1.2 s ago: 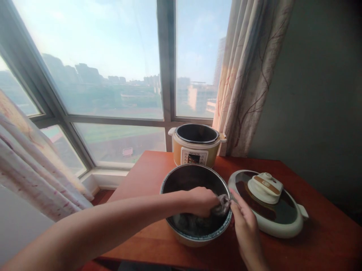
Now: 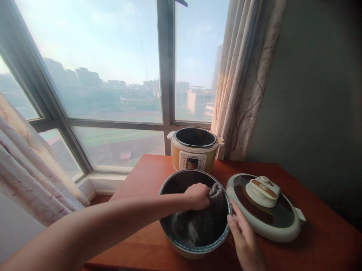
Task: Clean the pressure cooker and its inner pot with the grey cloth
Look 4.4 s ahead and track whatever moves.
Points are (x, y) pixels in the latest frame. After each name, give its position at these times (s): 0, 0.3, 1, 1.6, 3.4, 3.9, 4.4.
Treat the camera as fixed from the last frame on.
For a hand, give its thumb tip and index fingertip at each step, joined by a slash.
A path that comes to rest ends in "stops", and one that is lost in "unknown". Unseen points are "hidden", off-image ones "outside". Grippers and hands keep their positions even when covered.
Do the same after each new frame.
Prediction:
grey cloth: (206, 214) (204, 213) (190, 228) (203, 209) (204, 207) (207, 219) (211, 233)
left hand: (210, 206)/(209, 202) (210, 204)/(209, 198) (177, 222)/(179, 229) (204, 206)/(204, 201) (213, 200)/(212, 195) unknown
right hand: (229, 214)/(228, 200) (229, 211)/(228, 198) (227, 194)/(227, 183) (227, 195)/(227, 185) (227, 213)/(230, 199) (228, 197)/(226, 185) (236, 210)/(233, 202)

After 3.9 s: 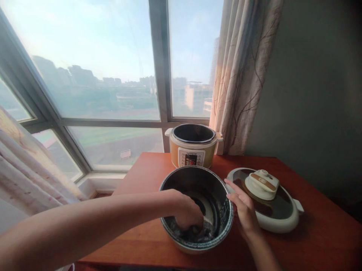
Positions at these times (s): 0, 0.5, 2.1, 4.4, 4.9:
grey cloth: (207, 214) (211, 228) (209, 224) (208, 213) (200, 221)
yellow inner pot with black lining: (196, 209) (196, 209) (198, 205) (198, 201) (196, 200)
right hand: (228, 192)/(225, 180) (236, 205)/(232, 197) (233, 196)/(234, 188) (228, 184)/(231, 177) (222, 176)/(224, 171)

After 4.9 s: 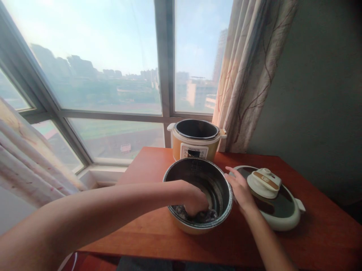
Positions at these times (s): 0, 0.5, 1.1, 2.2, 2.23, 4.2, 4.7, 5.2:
grey cloth: (202, 217) (208, 214) (199, 193) (200, 173) (207, 175) hidden hidden (193, 193)
yellow inner pot with black lining: (197, 196) (197, 196) (193, 196) (204, 196) (205, 197) (204, 197) stops
left hand: (191, 215)/(193, 218) (201, 214)/(203, 213) (203, 178)/(203, 179) (199, 199)/(194, 207) (203, 201)/(196, 209) unknown
right hand: (225, 173)/(226, 168) (226, 198)/(228, 187) (224, 193)/(225, 182) (232, 185)/(231, 174) (232, 185)/(231, 174) (231, 183)/(229, 174) (230, 186)/(229, 175) (231, 187)/(229, 175)

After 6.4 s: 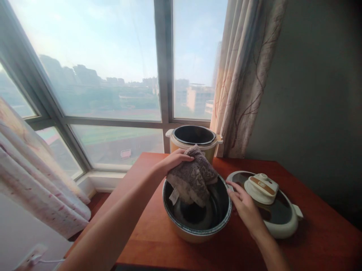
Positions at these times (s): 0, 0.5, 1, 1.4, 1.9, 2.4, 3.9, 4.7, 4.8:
grey cloth: (191, 177) (217, 171) (252, 181) (274, 187) (238, 187) (209, 178) (161, 154) (167, 171) (170, 178)
yellow inner pot with black lining: (197, 207) (196, 206) (192, 199) (190, 203) (175, 197) (176, 188) (172, 193) (165, 190) (166, 188)
left hand: (193, 162)/(197, 160) (216, 176)/(219, 172) (239, 227)/(229, 208) (210, 248)/(213, 242) (179, 234)/(188, 222) (181, 221)/(187, 218) (170, 237)/(175, 223) (162, 211)/(173, 216) (158, 207)/(167, 211)
right hand: (228, 188)/(225, 182) (232, 174)/(217, 171) (267, 179)/(258, 173) (289, 183)/(280, 176) (245, 180)/(248, 174) (204, 190)/(202, 176) (158, 157)/(159, 156) (165, 195)/(158, 171) (168, 208)/(159, 182)

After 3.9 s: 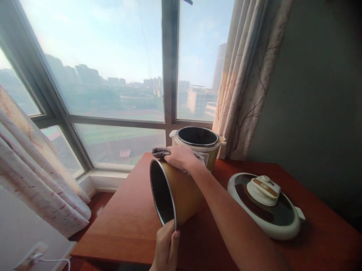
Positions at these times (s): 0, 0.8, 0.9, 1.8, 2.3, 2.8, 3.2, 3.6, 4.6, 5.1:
grey cloth: (167, 154) (174, 170) (177, 177) (167, 160) (163, 153) (166, 159) (174, 173) (181, 197) (160, 153) (163, 153)
yellow inner pot with black lining: (177, 193) (172, 190) (172, 187) (173, 191) (171, 192) (172, 193) (170, 188) (168, 179) (170, 187) (170, 188)
left hand: (176, 236)/(181, 222) (170, 209)/(179, 215) (166, 206)/(174, 210) (164, 217)/(173, 219) (156, 230)/(166, 223) (156, 226)/(164, 227) (158, 208)/(168, 216) (161, 198)/(167, 211) (169, 216)/(173, 211) (169, 220)/(172, 224)
right hand: (165, 157)/(165, 156) (172, 194)/(165, 170) (175, 206)/(167, 181) (163, 166)/(157, 159) (160, 155)/(162, 154) (160, 164)/(160, 155) (165, 196)/(166, 169) (175, 224)/(175, 201) (157, 156)/(160, 154) (157, 156)/(160, 153)

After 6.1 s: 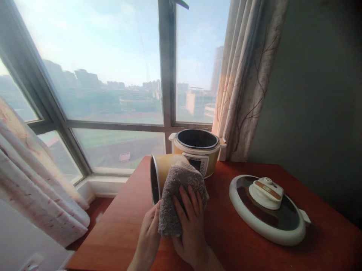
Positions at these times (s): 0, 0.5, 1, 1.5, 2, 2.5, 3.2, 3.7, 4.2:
grey cloth: (181, 196) (175, 167) (164, 154) (163, 154) (177, 172) (180, 201) (168, 159) (168, 155) (176, 167)
yellow inner pot with black lining: (172, 184) (176, 197) (175, 191) (174, 190) (174, 191) (172, 182) (173, 193) (173, 195) (170, 192)
left hand: (162, 204)/(171, 207) (166, 205)/(174, 215) (167, 230)/(175, 220) (168, 227)/(173, 223) (169, 217)/(175, 227) (169, 214)/(173, 219) (170, 227)/(174, 233) (175, 235)/(180, 223) (169, 219)/(174, 223)
right hand: (175, 225)/(172, 198) (163, 178)/(164, 161) (157, 156)/(161, 155) (157, 156)/(161, 155) (167, 193)/(165, 168) (178, 231)/(173, 205) (163, 163)/(162, 159) (164, 159)/(167, 159) (167, 184)/(165, 163)

